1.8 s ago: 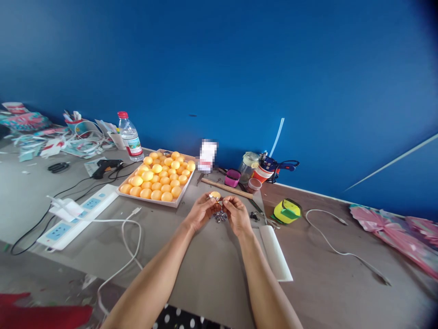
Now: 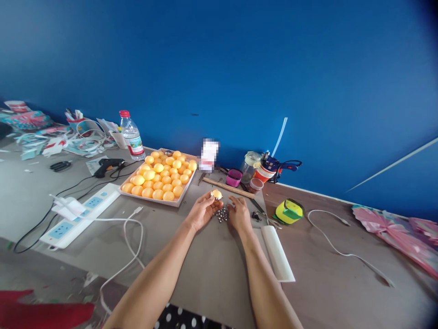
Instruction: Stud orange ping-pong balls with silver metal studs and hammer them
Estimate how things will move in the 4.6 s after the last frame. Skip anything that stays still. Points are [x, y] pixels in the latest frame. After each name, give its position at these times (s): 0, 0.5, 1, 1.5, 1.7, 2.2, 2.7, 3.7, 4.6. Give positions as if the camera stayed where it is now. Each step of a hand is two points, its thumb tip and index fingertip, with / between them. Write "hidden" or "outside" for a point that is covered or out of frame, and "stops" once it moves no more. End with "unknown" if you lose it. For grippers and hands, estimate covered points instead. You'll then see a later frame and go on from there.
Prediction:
left hand: [216, 197]/[218, 193] [215, 197]/[215, 187] [216, 198]/[216, 187] [218, 200]/[217, 189] [218, 200]/[218, 189] [218, 199]/[217, 190] [219, 201]/[218, 193] [221, 203]/[218, 194] [224, 204]/[219, 195]
right hand: [230, 205]/[228, 197] [224, 211]/[221, 206] [228, 207]/[226, 207] [229, 200]/[229, 200] [229, 201]/[231, 200] [228, 201]/[229, 201] [224, 203]/[224, 202] stops

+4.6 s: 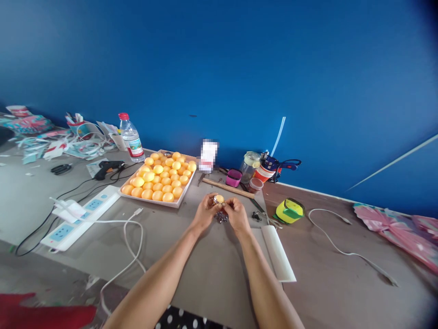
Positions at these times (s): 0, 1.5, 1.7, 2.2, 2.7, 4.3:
left hand: [223, 205]/[219, 196] [215, 197]/[215, 192] [215, 197]/[215, 192] [216, 198]/[216, 191] [218, 200]/[219, 193] [221, 201]/[220, 194]
right hand: [222, 204]/[226, 205] [232, 205]/[235, 207] [231, 201]/[234, 203] [225, 202]/[226, 200] [223, 202]/[224, 202] [226, 201]/[229, 201]

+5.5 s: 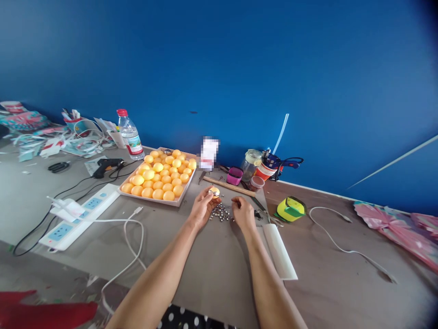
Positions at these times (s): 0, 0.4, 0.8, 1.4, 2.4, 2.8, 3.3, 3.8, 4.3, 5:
orange ping-pong ball with silver studs: [214, 192] [217, 194] [220, 195] [221, 196] [214, 192] [217, 194] [219, 194] [220, 195] stops
left hand: [214, 193]/[214, 187] [217, 195]/[217, 188] [220, 198]/[220, 190] [222, 199]/[224, 192] [214, 193]/[215, 186] [217, 195]/[217, 187] [218, 196]/[218, 188] [220, 197]/[221, 190] stops
right hand: [236, 204]/[231, 201] [233, 200]/[231, 199] [229, 200]/[230, 198] [227, 202]/[226, 203] [237, 207]/[233, 205] [232, 207]/[229, 208] [230, 199]/[229, 198] [226, 201]/[226, 200] stops

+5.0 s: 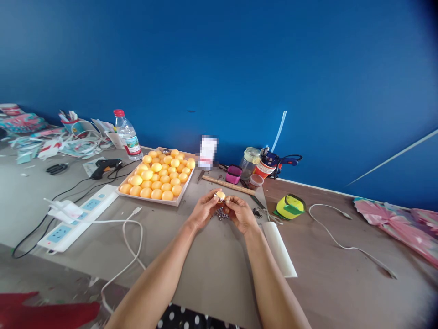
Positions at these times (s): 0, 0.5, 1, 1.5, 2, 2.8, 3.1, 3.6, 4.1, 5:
orange ping-pong ball with silver studs: [220, 196] [221, 197] [216, 192] [217, 194] [216, 192] [218, 194] [218, 193] [219, 194] [217, 193] [212, 191]
right hand: [226, 201]/[227, 202] [224, 201]/[230, 200] [231, 200]/[230, 198] [226, 209]/[221, 209] [229, 198]/[229, 200] [223, 200]/[224, 200] [223, 200]/[222, 200] [224, 200]/[225, 200] [232, 196]/[231, 195] [230, 204]/[226, 203]

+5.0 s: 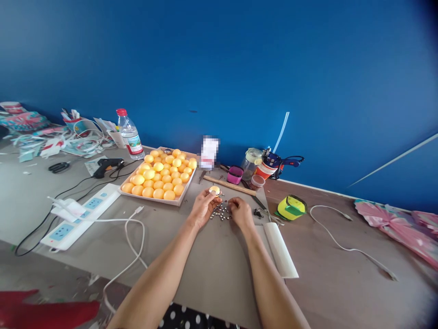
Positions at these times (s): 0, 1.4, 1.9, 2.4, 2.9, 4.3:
right hand: [232, 204]/[227, 203] [239, 199]/[237, 195] [231, 203]/[229, 194] [230, 200]/[226, 199] [225, 199]/[224, 198] [233, 200]/[231, 199]

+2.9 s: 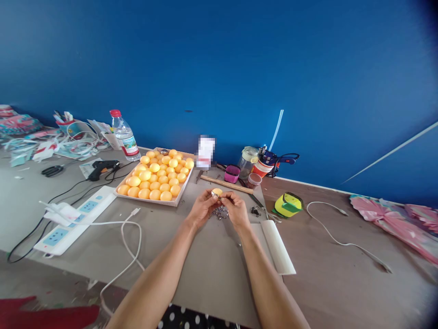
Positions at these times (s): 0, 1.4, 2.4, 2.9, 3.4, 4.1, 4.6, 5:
left hand: [217, 197]/[216, 191] [213, 193]/[215, 190] [210, 190]/[215, 192] [215, 194]/[219, 194] stops
right hand: [222, 199]/[221, 197] [230, 200]/[228, 198] [232, 199]/[230, 199] [223, 198]/[225, 199] [222, 199]/[223, 199] [222, 199]/[225, 200] stops

